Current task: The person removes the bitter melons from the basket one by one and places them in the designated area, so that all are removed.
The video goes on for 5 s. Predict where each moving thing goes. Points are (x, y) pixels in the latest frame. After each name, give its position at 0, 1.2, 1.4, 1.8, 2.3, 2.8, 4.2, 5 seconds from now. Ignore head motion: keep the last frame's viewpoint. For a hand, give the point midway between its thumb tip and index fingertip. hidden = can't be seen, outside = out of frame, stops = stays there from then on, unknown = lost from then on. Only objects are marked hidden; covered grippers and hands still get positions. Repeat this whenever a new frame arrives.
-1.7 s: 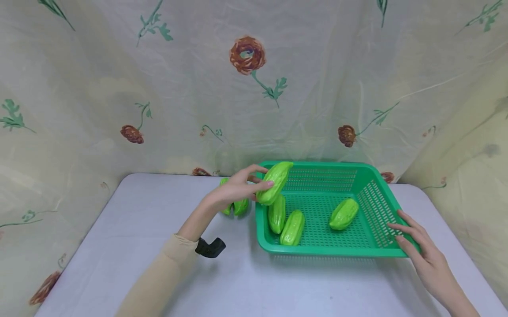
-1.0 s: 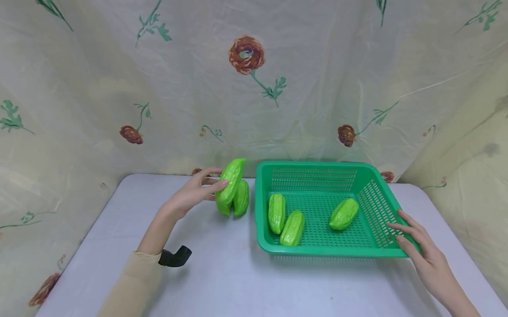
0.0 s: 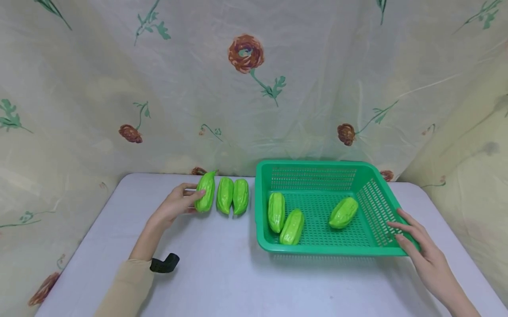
left hand: (211, 186) (212, 188) (211, 187) (213, 181) (225, 177) (254, 178) (308, 182) (317, 181)

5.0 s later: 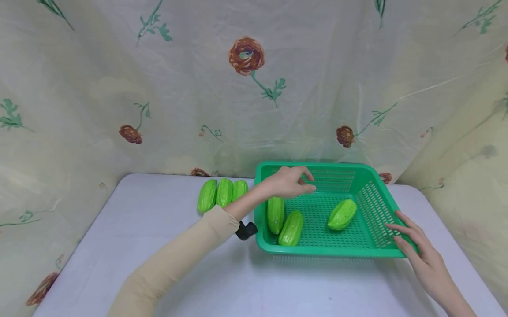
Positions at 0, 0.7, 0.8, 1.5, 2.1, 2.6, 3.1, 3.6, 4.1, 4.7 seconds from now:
green bitter melon: (291, 229) (291, 229) (291, 229) (291, 229) (291, 229) (290, 228) (293, 227) (297, 226) (305, 221) (308, 217)
left hand: (316, 183) (329, 186) (332, 189) (324, 215) (314, 220) (307, 222) (303, 223) (307, 221) (311, 211) (310, 207)

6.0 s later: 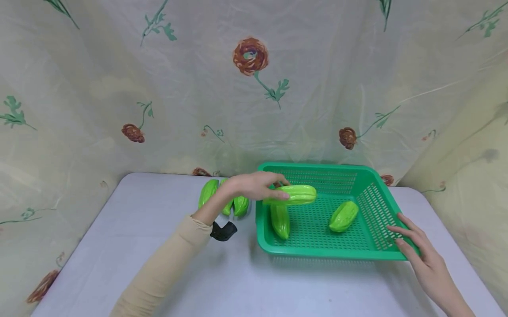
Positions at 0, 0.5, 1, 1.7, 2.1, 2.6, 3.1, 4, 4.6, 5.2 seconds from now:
green bitter melon: (292, 195) (279, 187) (251, 184) (218, 182) (197, 180) (191, 187) (194, 194) stops
left hand: (293, 189) (281, 182) (255, 180) (223, 177) (204, 173) (198, 180) (200, 186) (200, 184) (206, 176) (228, 173)

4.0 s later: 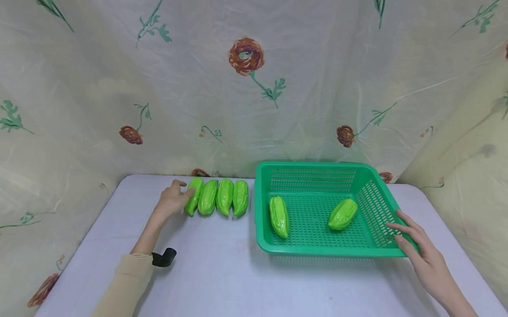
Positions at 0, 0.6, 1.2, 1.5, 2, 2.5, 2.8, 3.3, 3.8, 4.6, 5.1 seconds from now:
left hand: (199, 184) (205, 177) (226, 173) (237, 170) (256, 172) (274, 172) (285, 174) (299, 182) (314, 185) (326, 198) (314, 205)

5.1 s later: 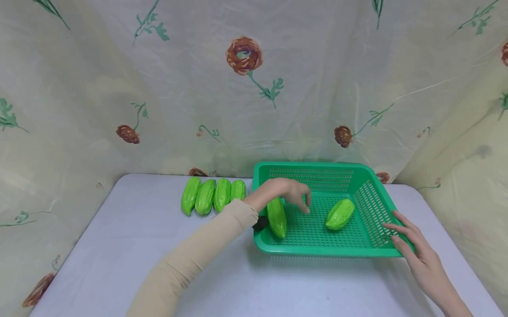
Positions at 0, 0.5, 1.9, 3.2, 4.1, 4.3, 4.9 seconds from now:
green bitter melon: (276, 217) (275, 218) (283, 225) (288, 211) (228, 191) (210, 190) (183, 185)
left hand: (312, 205) (297, 208) (290, 218) (286, 205) (233, 186) (219, 184) (192, 179)

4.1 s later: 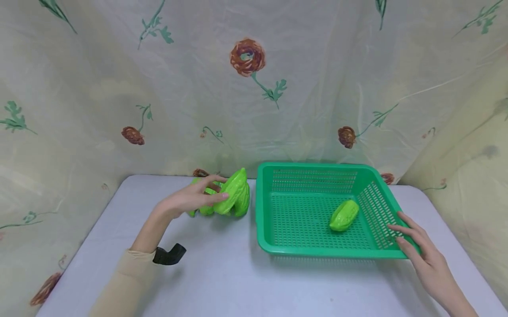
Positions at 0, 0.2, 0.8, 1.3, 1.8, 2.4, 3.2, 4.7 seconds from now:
green bitter melon: (231, 192) (214, 191) (187, 185) (174, 186) (179, 193) stops
left hand: (236, 187) (222, 185) (195, 180) (182, 182) (185, 187) (184, 188) (182, 186) (259, 180)

